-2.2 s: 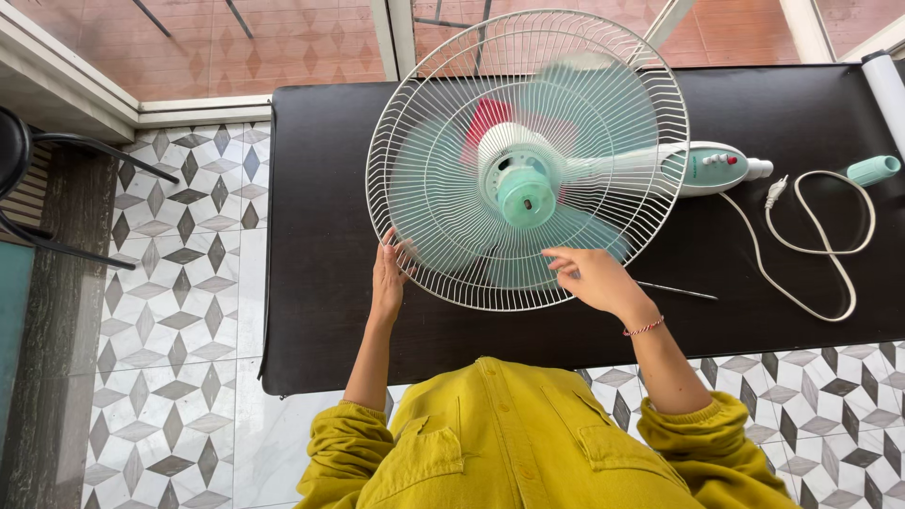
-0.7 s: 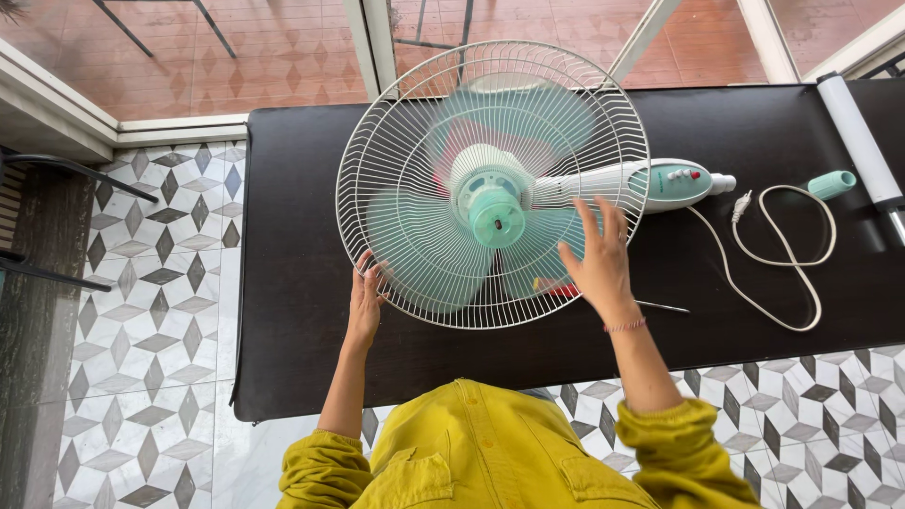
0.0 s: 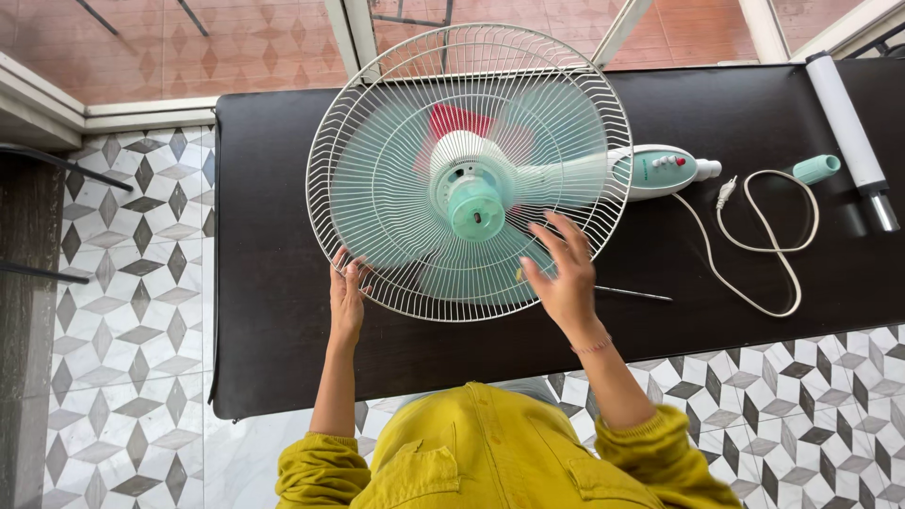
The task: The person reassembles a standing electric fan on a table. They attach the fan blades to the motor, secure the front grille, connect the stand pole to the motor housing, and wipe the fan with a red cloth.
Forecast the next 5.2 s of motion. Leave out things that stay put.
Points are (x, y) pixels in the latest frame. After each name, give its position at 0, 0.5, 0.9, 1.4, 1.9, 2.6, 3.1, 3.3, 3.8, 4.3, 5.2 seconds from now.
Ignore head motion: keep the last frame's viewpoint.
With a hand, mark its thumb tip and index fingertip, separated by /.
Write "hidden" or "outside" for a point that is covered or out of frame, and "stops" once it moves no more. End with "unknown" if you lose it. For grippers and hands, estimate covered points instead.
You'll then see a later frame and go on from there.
left hand: (349, 259)/(345, 241) (343, 262)/(347, 243) (347, 259)/(351, 241) (359, 262)/(351, 241) (362, 265)/(350, 240) (382, 294)/(341, 275) (501, 343)/(495, 319) (542, 375)/(522, 337) (616, 418)/(597, 377) (768, 387)/(761, 342) outside
right hand: (523, 260)/(534, 229) (468, 246)/(474, 204) (467, 247)/(476, 200) (467, 247)/(474, 199) (472, 252)/(485, 209) (547, 303)/(559, 325) (680, 369)/(672, 337) (712, 400)/(718, 370) (753, 456)/(758, 432) (841, 460)/(849, 439) outside

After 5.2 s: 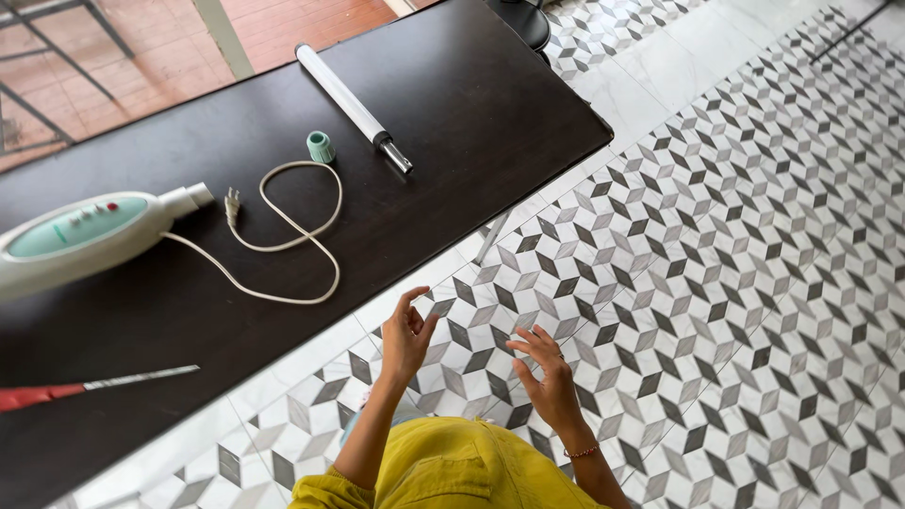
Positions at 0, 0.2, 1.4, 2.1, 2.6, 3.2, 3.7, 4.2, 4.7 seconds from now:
white stand pole with chrome tip: (352, 107) (352, 107) (352, 107) (352, 107) (352, 107) (345, 125) (380, 157) (395, 142) (383, 136)
mint-green plastic locking collar: (320, 146) (320, 146) (320, 146) (320, 146) (316, 157) (318, 227) (290, 235) (272, 161) (304, 82)
left hand: (436, 318)/(425, 289) (477, 332)/(467, 304) (353, 229)/(336, 208) (333, 188)/(315, 164) (327, 165)/(302, 144) (331, 232)/(298, 223) (304, 245)/(264, 226) (283, 172)/(243, 150) (320, 92)/(273, 68)
right hand: (515, 362)/(510, 346) (560, 360)/(556, 345) (445, 239)/(439, 229) (426, 197)/(417, 185) (392, 137)/(359, 131) (360, 143)/(348, 156) (385, 183)/(361, 157) (386, 159)/(380, 133) (386, 158)/(373, 129)

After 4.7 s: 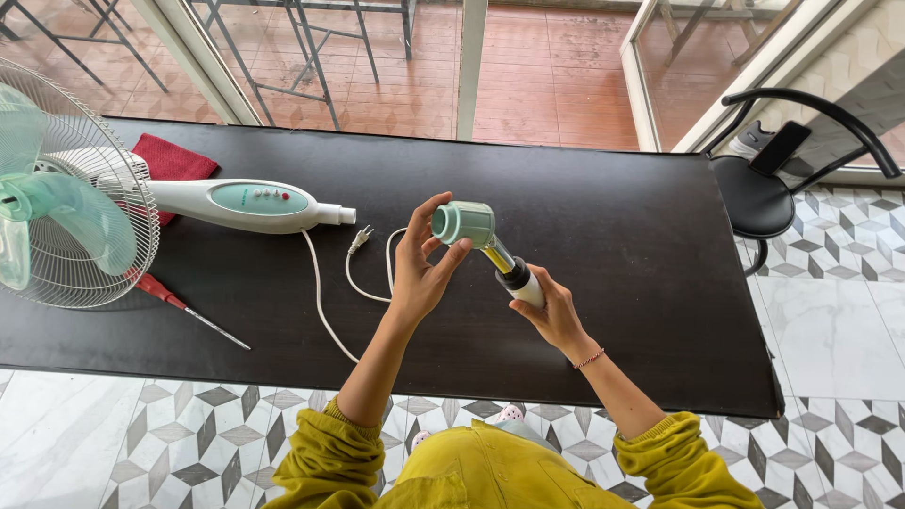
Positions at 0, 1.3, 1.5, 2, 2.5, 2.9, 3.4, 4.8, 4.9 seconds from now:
white stand pole with chrome tip: (520, 281) (486, 276) (465, 274) (434, 261) (462, 269) (455, 281) (494, 303) (541, 322) (541, 325)
mint-green plastic locking collar: (464, 225) (465, 243) (442, 241) (419, 247) (444, 248) (433, 257) (467, 267) (517, 294) (516, 297)
left hand: (471, 242)/(449, 198) (482, 260)/(439, 212) (451, 254)/(439, 222) (431, 273)/(404, 206) (441, 284)/(433, 225) (461, 266)/(446, 239) (490, 280)/(471, 229) (532, 304)/(486, 264) (528, 305)/(484, 267)
right hand: (508, 303)/(516, 268) (466, 281)/(468, 252) (446, 279)/(447, 251) (421, 288)/(435, 264) (438, 286)/(456, 266) (447, 302)/(474, 271) (501, 339)/(507, 319) (555, 371)/(562, 356) (554, 375)/(560, 357)

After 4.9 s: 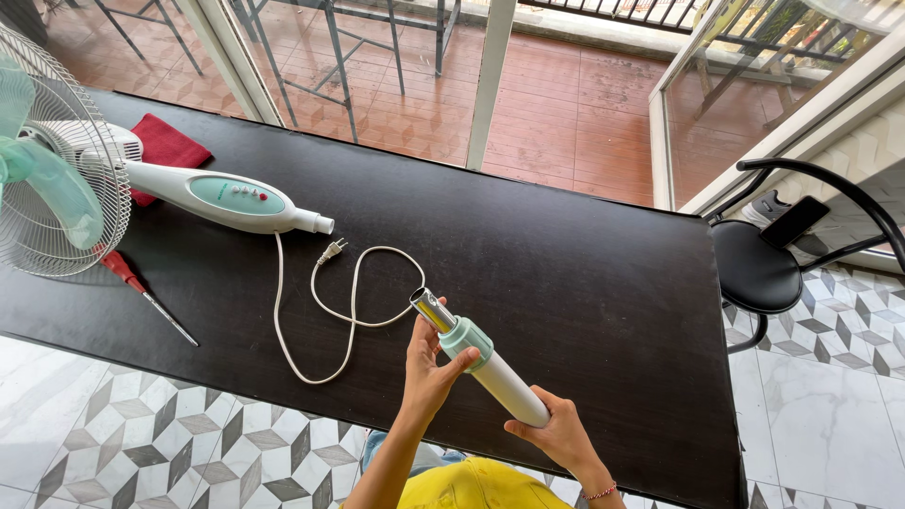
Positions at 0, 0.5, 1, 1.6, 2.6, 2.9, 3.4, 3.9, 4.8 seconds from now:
white stand pole with chrome tip: (495, 375) (487, 378) (488, 376) (491, 383) outside outside outside outside (408, 369)
mint-green plastic locking collar: (467, 344) (455, 350) (456, 349) (458, 358) outside outside outside outside (365, 343)
left hand: (478, 355)/(444, 305) (475, 359)/(445, 310) (475, 358)/(443, 307) (477, 367)/(454, 335) outside/(340, 483) outside outside outside/(266, 479) (383, 347)/(352, 305)
right hand: (501, 429)/(514, 410) (501, 431)/(513, 412) (502, 432)/(514, 410) (501, 441)/(516, 419) outside outside outside outside (422, 416)/(438, 397)

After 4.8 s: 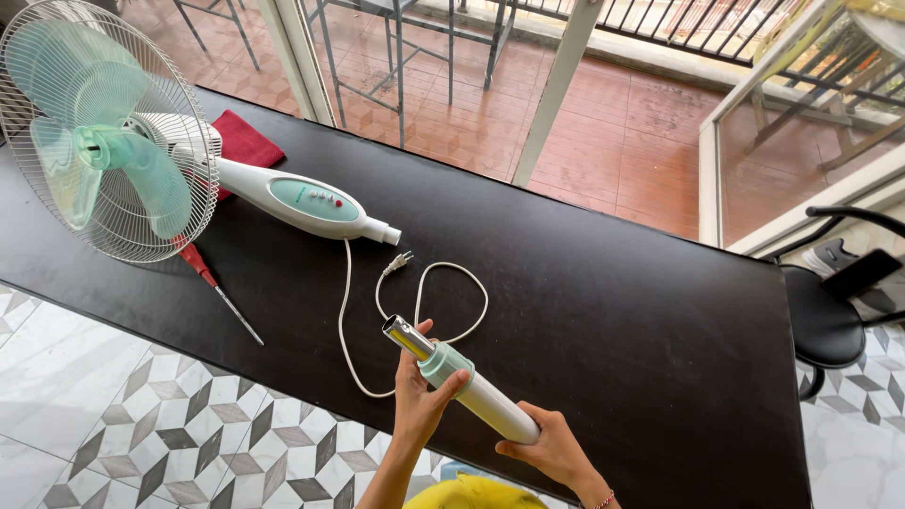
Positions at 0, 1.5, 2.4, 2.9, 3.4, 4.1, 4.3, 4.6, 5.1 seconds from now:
white stand pole with chrome tip: (478, 396) (355, 364) (424, 485) (419, 494) (364, 395) (336, 356) (341, 354) (352, 352) (409, 354)
mint-green plastic locking collar: (445, 368) (321, 318) (385, 460) (379, 463) (313, 354) (297, 313) (303, 308) (323, 309) (373, 303)
left hand: (468, 375)/(430, 326) (330, 324)/(324, 271) (386, 484)/(367, 388) (388, 478)/(366, 401) (315, 373)/(310, 300) (297, 322)/(305, 267) (294, 318)/(307, 265) (331, 323)/(344, 299) (378, 321)/(397, 282)
right hand: (493, 449)/(507, 429) (341, 414)/(367, 402) outside outside (350, 455)/(377, 435) (313, 408)/(343, 399) (316, 403)/(345, 395) (333, 402)/(360, 394) (394, 401)/(411, 380)

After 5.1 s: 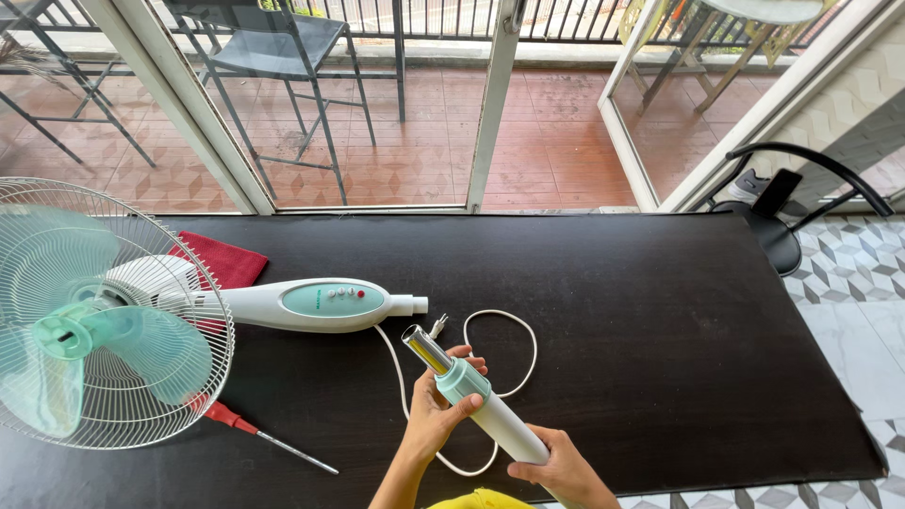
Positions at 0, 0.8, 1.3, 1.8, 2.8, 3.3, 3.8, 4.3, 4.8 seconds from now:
white stand pole with chrome tip: (492, 416) (509, 407) (520, 404) (520, 399) (520, 440) (524, 424) (512, 442) outside outside
mint-green plastic locking collar: (462, 385) (471, 386) (480, 386) (486, 379) (487, 417) (490, 400) (475, 419) outside outside
left hand: (484, 402)/(469, 353) (496, 379)/(480, 363) (503, 376)/(490, 364) (507, 378)/(484, 352) (506, 417)/(489, 390) (505, 411)/(468, 366) (481, 442)/(462, 388) outside/(421, 482) outside
right hand: (505, 470)/(501, 440) (531, 450)/(535, 428) (543, 447)/(545, 420) (545, 448)/(550, 424) (556, 477)/(557, 453) (554, 477)/(544, 452) (539, 500)/(533, 466) outside outside

